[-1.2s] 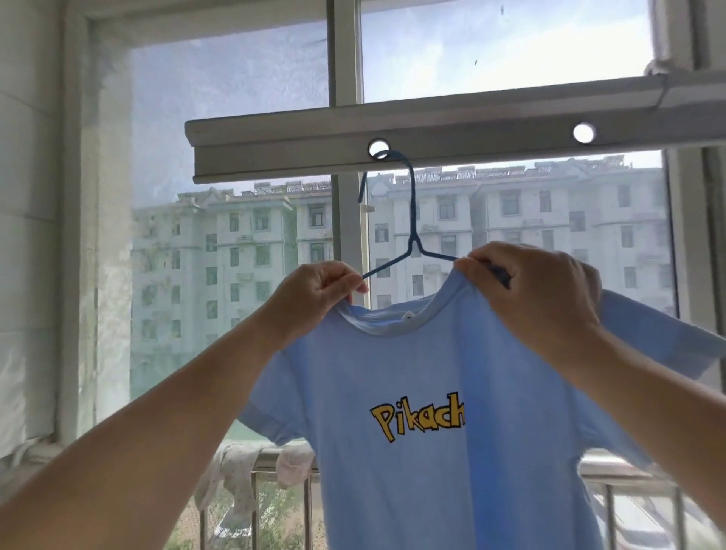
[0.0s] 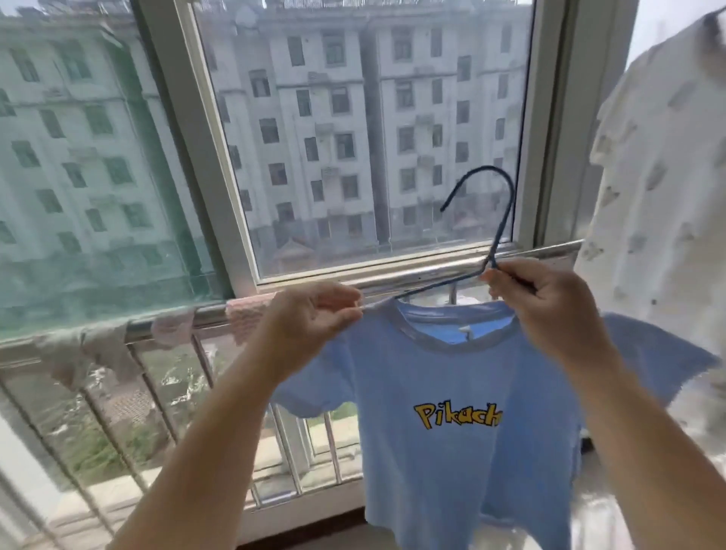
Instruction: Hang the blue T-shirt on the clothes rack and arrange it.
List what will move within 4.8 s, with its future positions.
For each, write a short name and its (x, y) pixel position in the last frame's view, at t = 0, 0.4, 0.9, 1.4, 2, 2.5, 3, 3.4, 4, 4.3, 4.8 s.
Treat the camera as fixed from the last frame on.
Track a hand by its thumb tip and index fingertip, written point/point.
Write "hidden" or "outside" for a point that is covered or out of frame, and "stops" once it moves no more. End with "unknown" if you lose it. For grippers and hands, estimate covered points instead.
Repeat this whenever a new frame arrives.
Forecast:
blue Pikachu T-shirt: (459, 420) (488, 455) (526, 472) (534, 456) (528, 462) (501, 461) (493, 445) (456, 439) (512, 411) (558, 347) (613, 208)
blue wire hanger: (490, 261) (533, 340) (545, 360) (567, 362) (556, 364) (509, 357) (476, 347) (439, 336) (500, 299) (557, 212) outside
left hand: (359, 313)/(366, 289) (405, 374)/(409, 370) (427, 420)/(428, 408) (439, 421)/(440, 410) (473, 387)/(474, 378) (458, 377)/(462, 372) (426, 375)/(432, 368) (393, 367)/(401, 360) (448, 325)/(456, 321) (489, 245)/(497, 234) (583, 83)/outside
right hand: (483, 272)/(475, 276) (526, 349)/(525, 349) (540, 367)/(541, 364) (561, 368)/(560, 372) (551, 371)/(545, 368) (573, 393)/(562, 373) (567, 350)/(556, 343) (567, 366)/(549, 360) (547, 314)/(534, 305) (618, 230)/(602, 224) outside

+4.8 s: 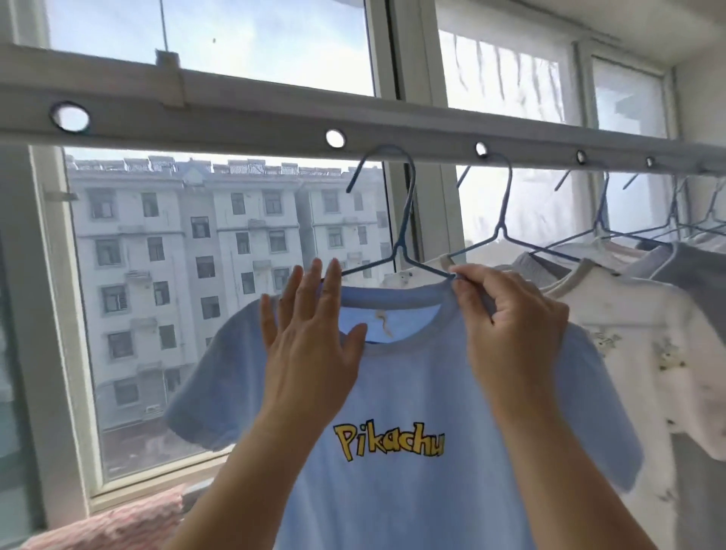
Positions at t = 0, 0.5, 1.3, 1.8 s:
blue Pikachu T-shirt: (397, 442) (392, 390) (405, 386) (395, 408)
blue wire hanger: (400, 246) (387, 196) (397, 216) (378, 232)
left hand: (361, 316)/(333, 249) (349, 273)/(321, 204) (364, 281)/(344, 227) (343, 289)/(327, 249)
right hand: (460, 274)/(450, 266) (446, 219)/(439, 214) (451, 237)/(445, 231) (438, 251)/(431, 247)

